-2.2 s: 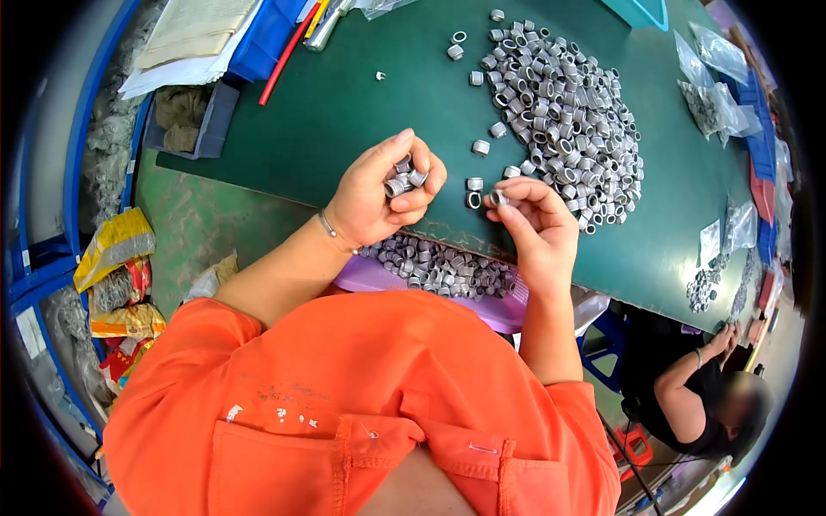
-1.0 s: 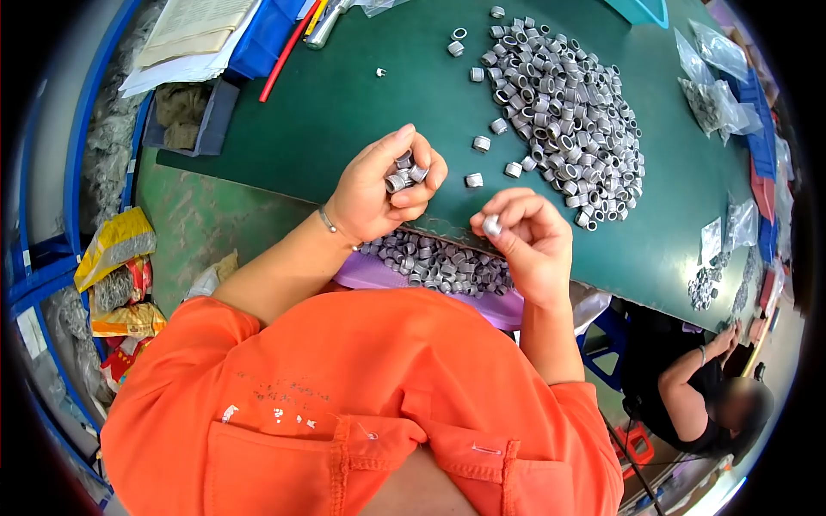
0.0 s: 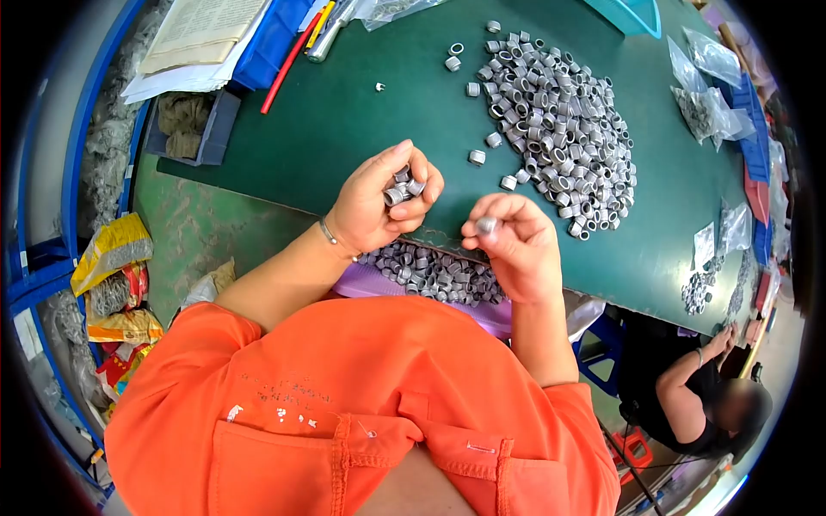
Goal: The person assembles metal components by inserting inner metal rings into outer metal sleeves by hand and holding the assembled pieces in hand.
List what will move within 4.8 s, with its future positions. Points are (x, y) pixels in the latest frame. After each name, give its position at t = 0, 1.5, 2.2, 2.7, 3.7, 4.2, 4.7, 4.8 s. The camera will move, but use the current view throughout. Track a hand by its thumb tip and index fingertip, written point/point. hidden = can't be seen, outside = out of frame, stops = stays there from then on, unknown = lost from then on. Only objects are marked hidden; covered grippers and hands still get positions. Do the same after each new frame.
grey metal sleeve: (493, 139) (493, 139) (493, 139) (489, 191) hidden hidden hidden hidden
left hand: (399, 141)/(418, 173) (400, 141)/(417, 175) (400, 141)/(417, 173) (401, 141)/(416, 174) (401, 142)/(418, 172) (414, 151)/(450, 166) (412, 162)/(448, 151) (410, 163)/(441, 151)
right hand: (488, 229)/(487, 209) (504, 193)/(517, 174) (485, 232)/(474, 211) (491, 197)/(490, 176) (538, 161)/(547, 146) (493, 180)/(527, 134) (512, 174)/(526, 142) (504, 181)/(514, 149)

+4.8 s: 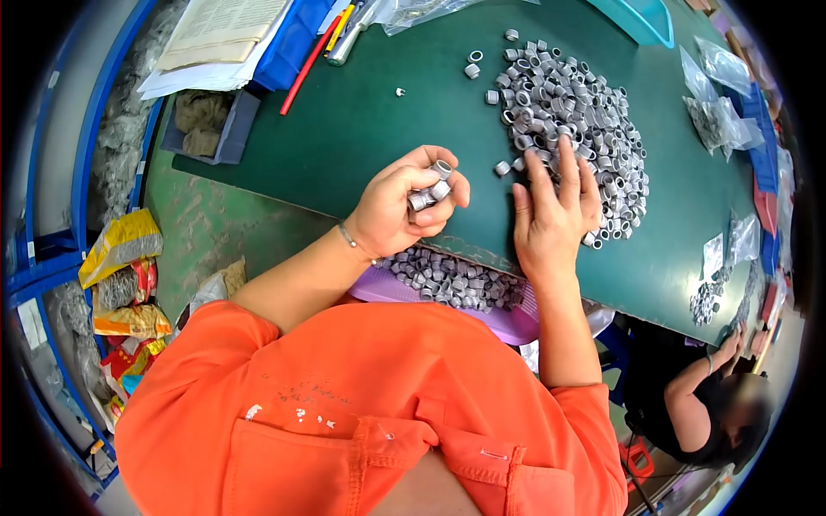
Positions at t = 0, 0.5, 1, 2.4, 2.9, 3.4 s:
grey metal sleeve: hidden hidden hidden (504, 221) (504, 227) (514, 236)
left hand: (431, 168)/(462, 158) (444, 176)/(454, 165) (454, 187)/(459, 171) (444, 177)/(460, 182) (442, 170)/(454, 176) (442, 170)/(454, 176)
right hand: (522, 189)/(532, 157) (493, 179)/(499, 152) (491, 199)/(488, 185) (568, 191)/(569, 183) (501, 236)/(526, 220) (517, 244)/(515, 217)

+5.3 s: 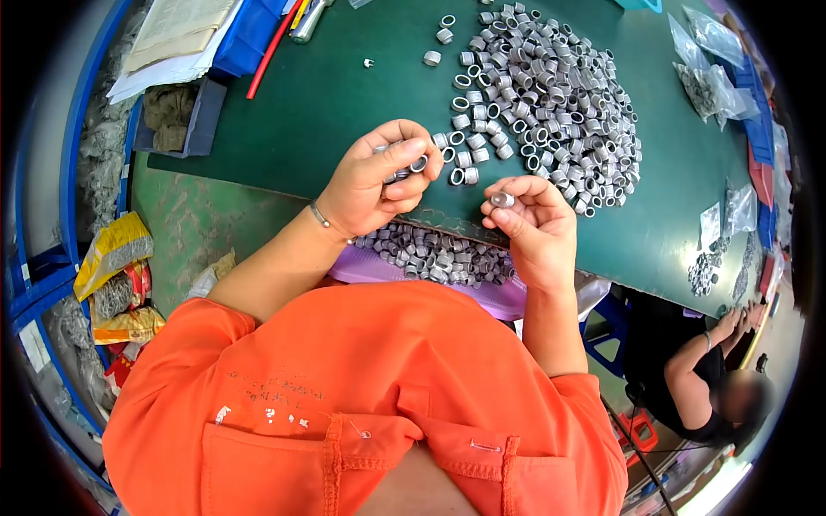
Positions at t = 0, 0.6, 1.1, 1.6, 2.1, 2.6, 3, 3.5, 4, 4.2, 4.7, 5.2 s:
handful of metal sleeves: (404, 164) (401, 164) (402, 164) (401, 164) (377, 152) (355, 141) stops
grey metal sleeve: (471, 175) (485, 187) (460, 231) (432, 205) hidden hidden hidden hidden hidden hidden hidden hidden
grey metal sleeve: (456, 175) (456, 175) (456, 175) (480, 190) hidden hidden hidden hidden hidden hidden hidden hidden
grey metal sleeve: hidden hidden hidden (465, 156) (462, 157) (467, 165) (478, 175) (434, 238) hidden hidden hidden hidden
grey metal sleeve: hidden hidden hidden hidden hidden hidden (476, 154) (476, 154) (474, 173) (478, 179) (485, 180) (491, 178)
left hand: (414, 138)/(425, 145) (414, 139)/(425, 145) (414, 138)/(426, 144) (415, 141)/(426, 146) (437, 228)/(437, 220) (389, 132)/(388, 129) (388, 126)/(389, 123) stops
right hand: (498, 210)/(506, 187) (479, 198)/(489, 173) (484, 231)/(472, 227) (480, 202)/(485, 177) (476, 174)/(474, 157) (483, 173)/(473, 157) (484, 180)/(478, 163) (460, 231)/(457, 218) (487, 174)/(486, 164) (490, 179)/(484, 166) (506, 175)/(493, 161) (512, 175)/(497, 158)

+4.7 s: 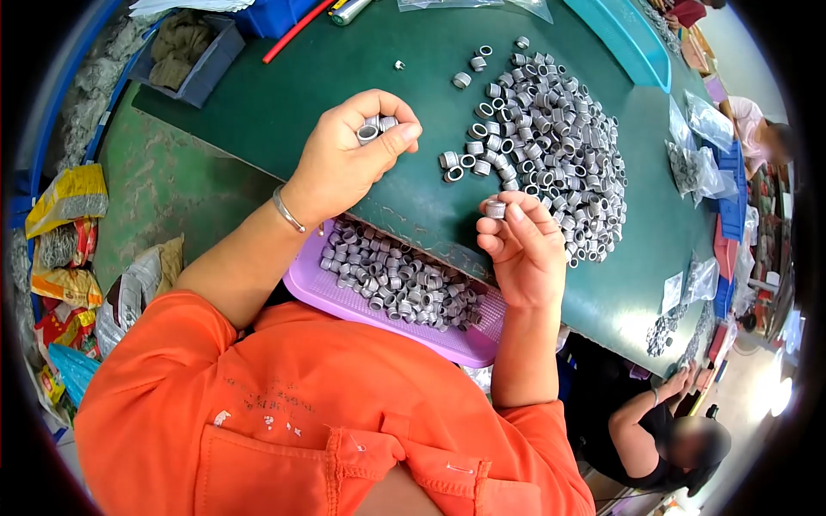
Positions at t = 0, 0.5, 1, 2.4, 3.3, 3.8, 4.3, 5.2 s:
handful of metal sleeves: (376, 128) (374, 129) (431, 217) hidden (407, 176) (390, 162) stops
grey metal sleeve: hidden hidden hidden (507, 222) (481, 180) hidden hidden hidden
grey metal sleeve: hidden hidden hidden hidden hidden (467, 190) (443, 237) hidden
grey metal sleeve: hidden hidden hidden hidden hidden (462, 156) (462, 156) (463, 226)
left hand: (414, 127)/(413, 126) (413, 128)/(411, 126) (456, 171)/(468, 204) unknown
right hand: (515, 209)/(504, 192) (521, 209)/(509, 190) (496, 225)/(502, 205) (520, 225)/(517, 207) (505, 193)/(513, 171) (461, 197)/(474, 173) (473, 218)/(473, 205) (483, 214)/(484, 210)

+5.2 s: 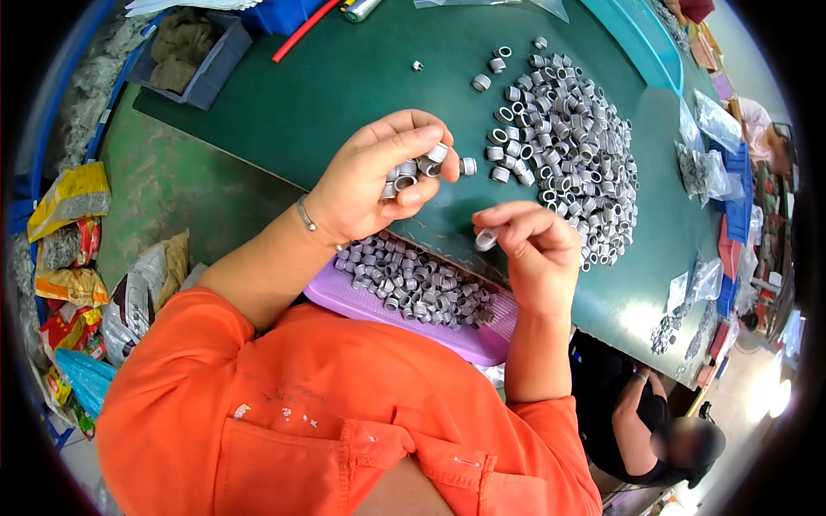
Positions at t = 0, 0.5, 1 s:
grey metal sleeve: (467, 166) (493, 192) (474, 239)
right hand: (504, 225)/(507, 222) (490, 201)/(495, 179) (492, 246)/(498, 235)

